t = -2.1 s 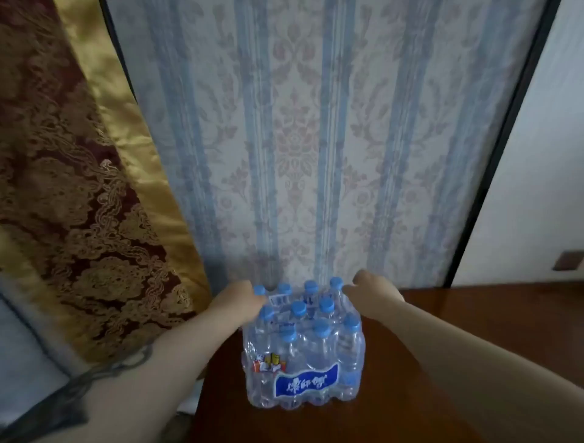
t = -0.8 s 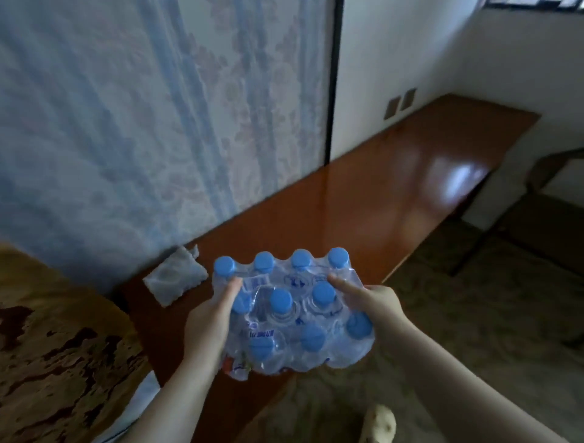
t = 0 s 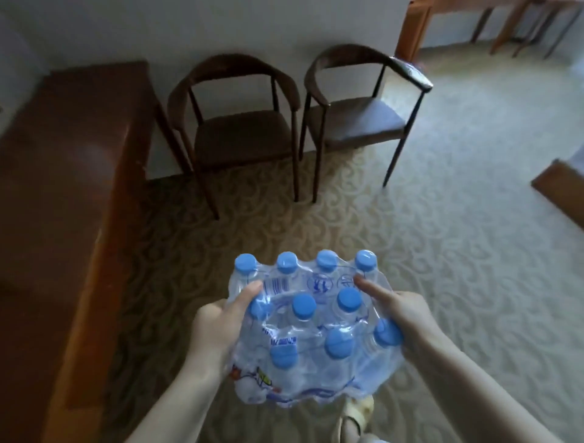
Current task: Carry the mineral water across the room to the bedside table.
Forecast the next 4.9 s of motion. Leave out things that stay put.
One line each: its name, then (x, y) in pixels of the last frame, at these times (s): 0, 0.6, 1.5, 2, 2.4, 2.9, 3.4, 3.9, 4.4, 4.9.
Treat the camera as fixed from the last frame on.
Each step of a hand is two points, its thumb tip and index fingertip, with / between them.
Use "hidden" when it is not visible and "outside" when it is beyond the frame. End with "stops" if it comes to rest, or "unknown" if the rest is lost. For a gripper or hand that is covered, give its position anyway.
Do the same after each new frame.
shrink-wrapped pack of water bottles: (312, 331) (486, 177) outside (577, 6) outside outside outside outside outside outside
water bottle with blue cap: (304, 313) (463, 186) (560, 87) (551, 38) (536, 14) outside outside outside outside outside
water bottle with blue cap: (348, 307) (500, 193) outside (573, 41) (554, 14) outside outside outside outside outside
left hand: (263, 283)/(260, 308) (462, 139)/(440, 167) (562, 50)/(539, 79) (548, 10)/(531, 21) outside/(521, 1) outside outside outside outside outside
right hand: (350, 278)/(362, 305) (516, 164)/(507, 188) outside outside/(576, 44) outside/(555, 13) outside outside outside outside outside

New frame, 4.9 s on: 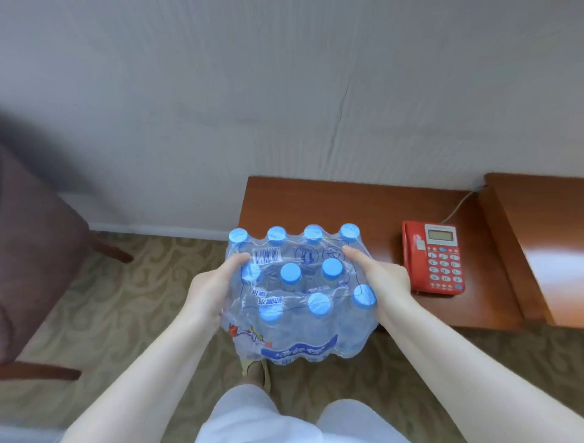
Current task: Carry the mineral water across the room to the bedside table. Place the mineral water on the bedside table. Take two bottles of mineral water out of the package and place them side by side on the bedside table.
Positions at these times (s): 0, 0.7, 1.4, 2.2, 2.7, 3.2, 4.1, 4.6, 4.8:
shrink-wrapped pack of water bottles: (299, 296) (268, 238) (269, 248) stops
water bottle with blue cap: (290, 279) (260, 223) (259, 221) (248, 203) (238, 191) (233, 156) (352, 141) (351, 157) (350, 156)
water bottle with blue cap: (331, 275) (289, 223) (285, 222) (280, 209) (273, 196) (280, 162) (393, 144) (380, 163) (376, 161)
left hand: (251, 254)/(252, 272) (233, 201)/(233, 217) (261, 223)/(263, 211) (257, 210)/(244, 194) (249, 194)/(235, 182) (250, 147)/(239, 137) (363, 115)/(349, 111) (359, 141)/(347, 136) (360, 143)/(346, 137)
right hand: (337, 247)/(346, 270) (306, 208)/(308, 232) (280, 224)/(285, 210) (277, 215)/(283, 198) (269, 201)/(279, 182) (281, 156)/(301, 146) (396, 120)/(414, 118) (382, 146)/(394, 146) (374, 147)/(385, 146)

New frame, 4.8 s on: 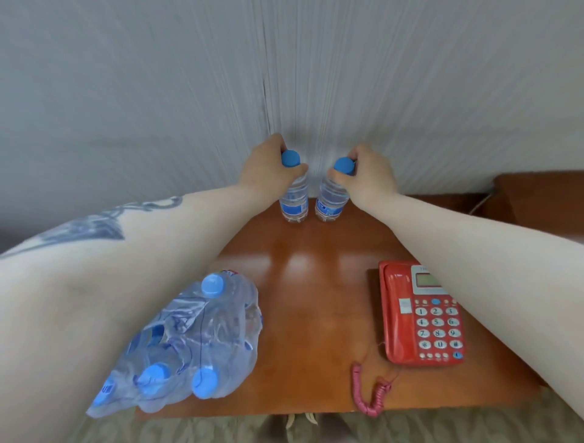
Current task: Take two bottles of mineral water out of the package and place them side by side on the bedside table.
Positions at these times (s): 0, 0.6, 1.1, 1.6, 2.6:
left hand: (306, 165)/(283, 159) (313, 172)/(291, 156) (311, 174)/(292, 157) (302, 179)/(301, 155) (307, 168)/(293, 148)
right hand: (330, 170)/(347, 165) (323, 164)/(344, 153) (316, 176)/(337, 158) (323, 176)/(336, 149) (317, 176)/(338, 155)

